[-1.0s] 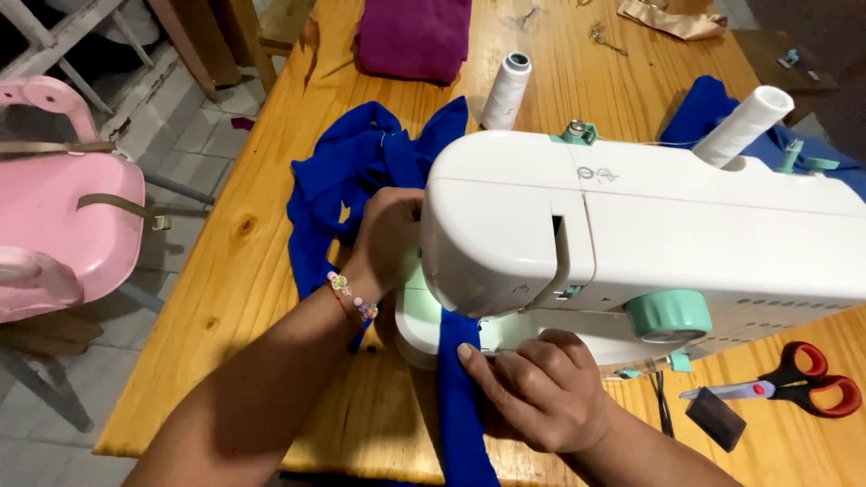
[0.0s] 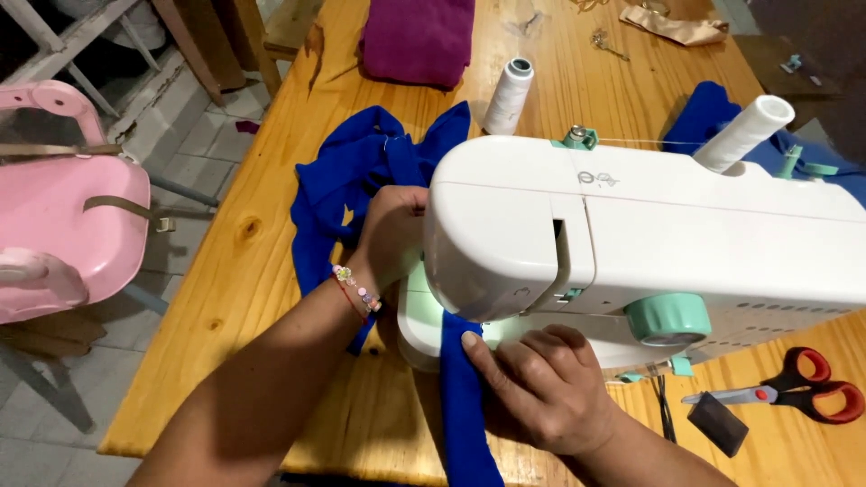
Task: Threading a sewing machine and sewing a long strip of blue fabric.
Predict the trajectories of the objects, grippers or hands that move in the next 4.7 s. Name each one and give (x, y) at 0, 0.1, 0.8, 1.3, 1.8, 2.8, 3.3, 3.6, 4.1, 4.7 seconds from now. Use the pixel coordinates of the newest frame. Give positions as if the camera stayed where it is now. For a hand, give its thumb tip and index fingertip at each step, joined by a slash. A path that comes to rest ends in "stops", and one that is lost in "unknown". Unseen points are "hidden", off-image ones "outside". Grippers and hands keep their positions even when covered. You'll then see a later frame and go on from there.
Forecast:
long blue fabric strip: (463, 399) (463, 399) (458, 401) (460, 389) (399, 392) (398, 393) (400, 391) (410, 404) (461, 392) (446, 415)
small dark plastic bobbin cover: (717, 423) (717, 423) (717, 423) (712, 413) (496, 392) (455, 349) (450, 346) (479, 330) (487, 322) (485, 330)
left hand: (443, 224)/(450, 236) (446, 222)/(448, 237) (448, 474)/(478, 423) (471, 461)/(476, 426) (397, 325)/(421, 314) (404, 344)/(432, 324) (408, 337)/(436, 319) (436, 365)/(451, 338) (463, 426)/(475, 413) (399, 445)/(429, 429)
right hand: (489, 372)/(467, 339) (488, 370)/(467, 337) (758, 428)/(763, 409) (708, 441)/(716, 399) (507, 397)/(508, 376) (473, 344)/(463, 328) (475, 367)/(460, 332) (467, 355)/(524, 279) (456, 345)/(500, 299) (472, 393)/(456, 390)

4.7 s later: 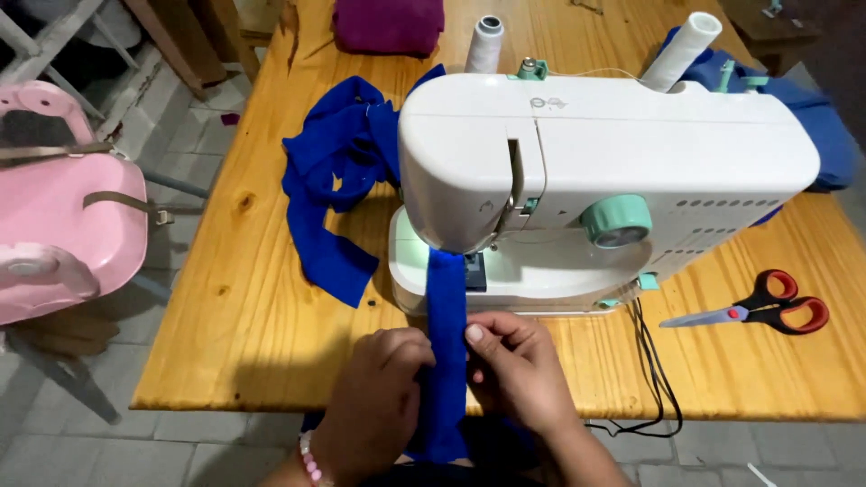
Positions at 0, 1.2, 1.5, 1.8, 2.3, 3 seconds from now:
left hand: (404, 381)/(430, 363) (438, 341)/(443, 335) (446, 339)/(439, 349) (438, 333)/(435, 350) (436, 337)/(444, 340) (456, 333)/(431, 355)
right hand: (468, 331)/(454, 331) (456, 341)/(459, 330) (455, 350)/(455, 326) (447, 360)/(451, 330) (460, 344)/(458, 330) (467, 348)/(467, 332)

